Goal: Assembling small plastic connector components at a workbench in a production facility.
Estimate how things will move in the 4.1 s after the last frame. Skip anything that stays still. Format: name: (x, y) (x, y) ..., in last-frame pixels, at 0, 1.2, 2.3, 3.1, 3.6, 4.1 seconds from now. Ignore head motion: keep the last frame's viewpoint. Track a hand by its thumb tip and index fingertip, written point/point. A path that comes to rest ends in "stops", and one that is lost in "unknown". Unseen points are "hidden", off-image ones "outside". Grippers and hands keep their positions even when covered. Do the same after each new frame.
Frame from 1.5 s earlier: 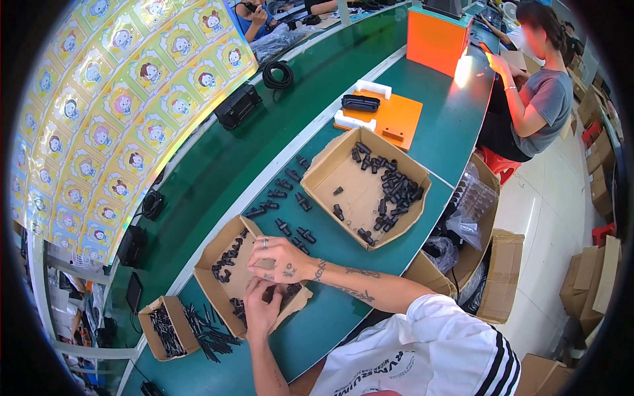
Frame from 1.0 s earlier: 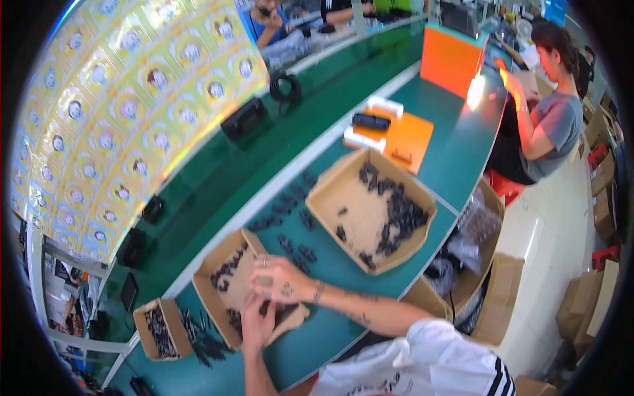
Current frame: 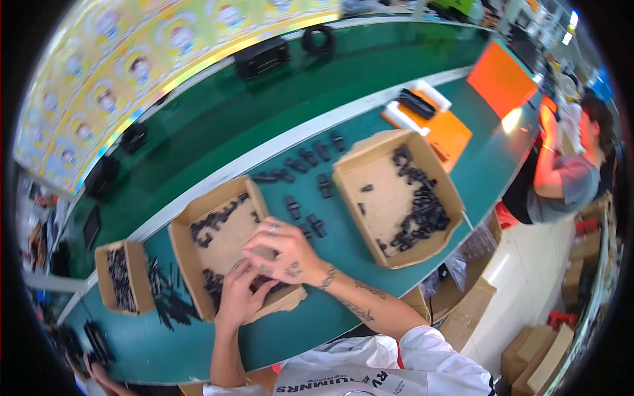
black assembled T-connector: (317, 226) (317, 226) (315, 224) (258, 269) (248, 285) (250, 287)
right hand: (245, 254)/(247, 250) (248, 254)/(247, 250) (333, 230)/(308, 210) (271, 282)/(255, 254) (259, 293)/(239, 273) (260, 293)/(236, 273)

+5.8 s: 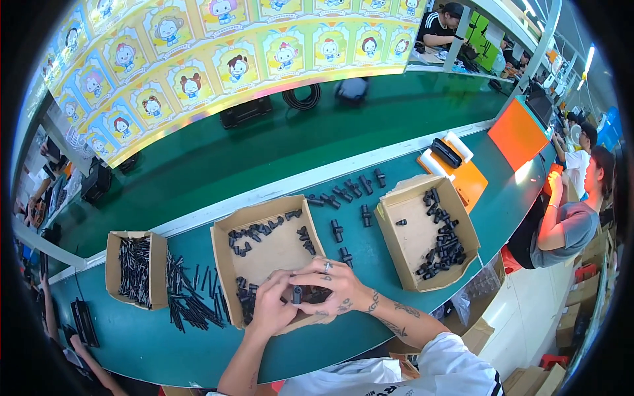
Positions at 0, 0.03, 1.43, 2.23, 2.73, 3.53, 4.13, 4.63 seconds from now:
black assembled T-connector: (296, 294) (297, 294) (309, 279) (309, 301) (305, 300) (402, 313) stops
black HME plastic case: hidden hidden (391, 115) (391, 115) (379, 124) (346, 330) stops
left hand: (299, 293)/(299, 277) (298, 290)/(297, 276) (295, 251)/(300, 271) (353, 138)/(355, 122) (372, 143)/(352, 113) (329, 353)/(332, 331) stops
right hand: (301, 303)/(292, 280) (301, 302)/(293, 280) (314, 294)/(311, 276) (312, 308)/(300, 283) (309, 306)/(298, 283) (412, 327)/(402, 312) stops

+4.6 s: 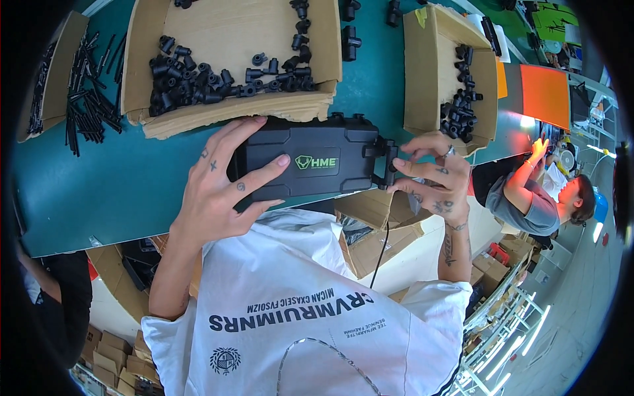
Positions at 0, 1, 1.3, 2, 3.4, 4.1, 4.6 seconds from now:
black assembled T-connector: (390, 165) (370, 157) (376, 164) (366, 176) (438, 151) hidden hidden
black HME plastic case: (309, 160) (315, 163) (318, 165) (316, 178) (410, 100) hidden hidden
left hand: (271, 199)/(291, 163) (265, 196)/(276, 164) (260, 199)/(267, 166) (258, 209)/(261, 178) (190, 180)/(185, 169) (231, 204)/(230, 187) (214, 179)/(212, 160)
right hand: (394, 188)/(396, 160) (381, 183)/(364, 165) (373, 189)/(371, 152) (356, 204)/(365, 147) (411, 181)/(445, 124) unknown

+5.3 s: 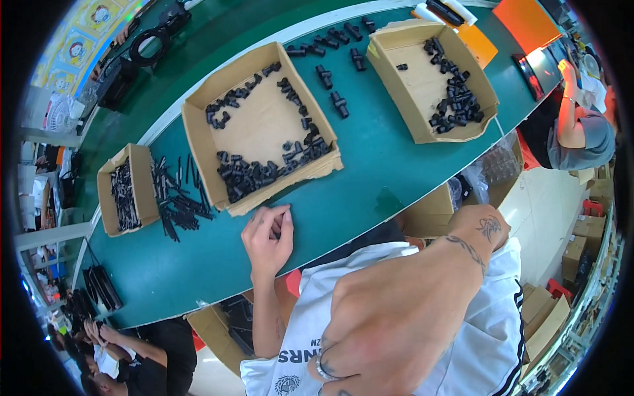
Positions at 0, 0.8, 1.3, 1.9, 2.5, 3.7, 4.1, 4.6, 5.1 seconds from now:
black T-shaped connector body: hidden hidden hidden (447, 107) (285, 74) (221, 77) (211, 75) (215, 67) (241, 69)
small black end plug: hidden hidden hidden (286, 124) (255, 87) (204, 87) (194, 86) (198, 80) (221, 78)
small black end plug: hidden hidden hidden hidden hidden hidden hidden (264, 43) (264, 60)
left hand: (286, 214)/(287, 209) (304, 153)/(301, 132) (301, 156)/(307, 146) (288, 131)/(288, 118) (257, 100)/(251, 79) (203, 88)/(205, 78) (196, 88)/(197, 77) (203, 84)/(201, 72) (223, 85)/(217, 71)
right hand: (372, 387)/(366, 365) (355, 108)/(364, 101) (442, 90)/(438, 75) (448, 120)/(444, 108) (297, 84)/(289, 54) (298, 96)/(285, 92) (294, 89)/(288, 89) (278, 33)/(265, 30) (273, 53)/(258, 51)

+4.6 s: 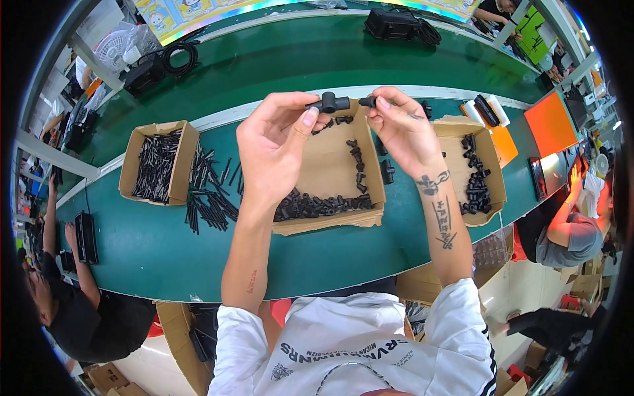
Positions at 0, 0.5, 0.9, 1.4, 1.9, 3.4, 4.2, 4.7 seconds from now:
black T-shaped connector body: (332, 103) (345, 115) (346, 120) (348, 122) (350, 126) (372, 141) (380, 160) (408, 206)
small black end plug: (313, 105) (332, 114) (330, 120) (335, 122) hidden (363, 134) hidden hidden
small black end plug: (368, 101) (365, 115) (367, 122) (367, 123) (369, 129) (387, 147) hidden hidden
left hand: (317, 111)/(317, 100) (331, 121)/(331, 106) (333, 125)/(335, 112) (335, 126)/(335, 114) unknown
right hand: (381, 99)/(372, 91) (374, 114)/(362, 105) (377, 119)/(365, 114) (371, 130)/(364, 112) (365, 139)/(365, 120) (383, 154)/(383, 139) (392, 180)/(394, 143) (407, 233)/(416, 183)

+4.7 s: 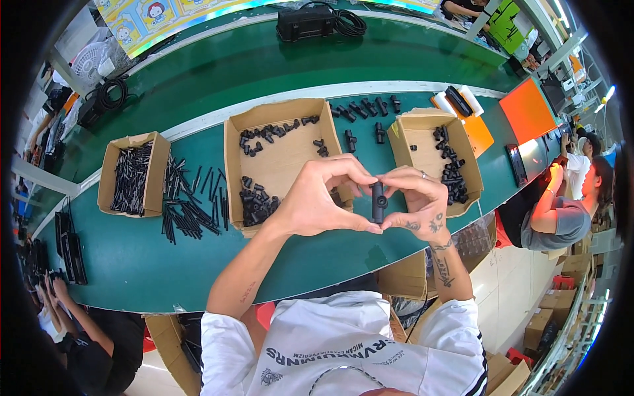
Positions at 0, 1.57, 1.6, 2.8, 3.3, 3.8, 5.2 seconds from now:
black T-shaped connector body: (378, 202) (364, 136) (364, 136) (364, 136) hidden hidden hidden
black T-shaped connector body: hidden hidden hidden (393, 120) (313, 144) (318, 150) (310, 114)
small black end plug: hidden hidden hidden (281, 157) (283, 151) (298, 151) (291, 118)
left hand: (374, 230)/(373, 187) (289, 187)/(289, 158) (279, 183)/(277, 155) (275, 165)/(285, 152) (277, 158)/(289, 138) (282, 162)/(294, 144) (298, 124)/(299, 109)
right hand: (378, 230)/(383, 178) (410, 131)/(408, 117) (423, 128)/(423, 117) (392, 132)/(392, 111) (315, 160)/(310, 129) (319, 164)/(321, 137) (322, 142)/(337, 112)

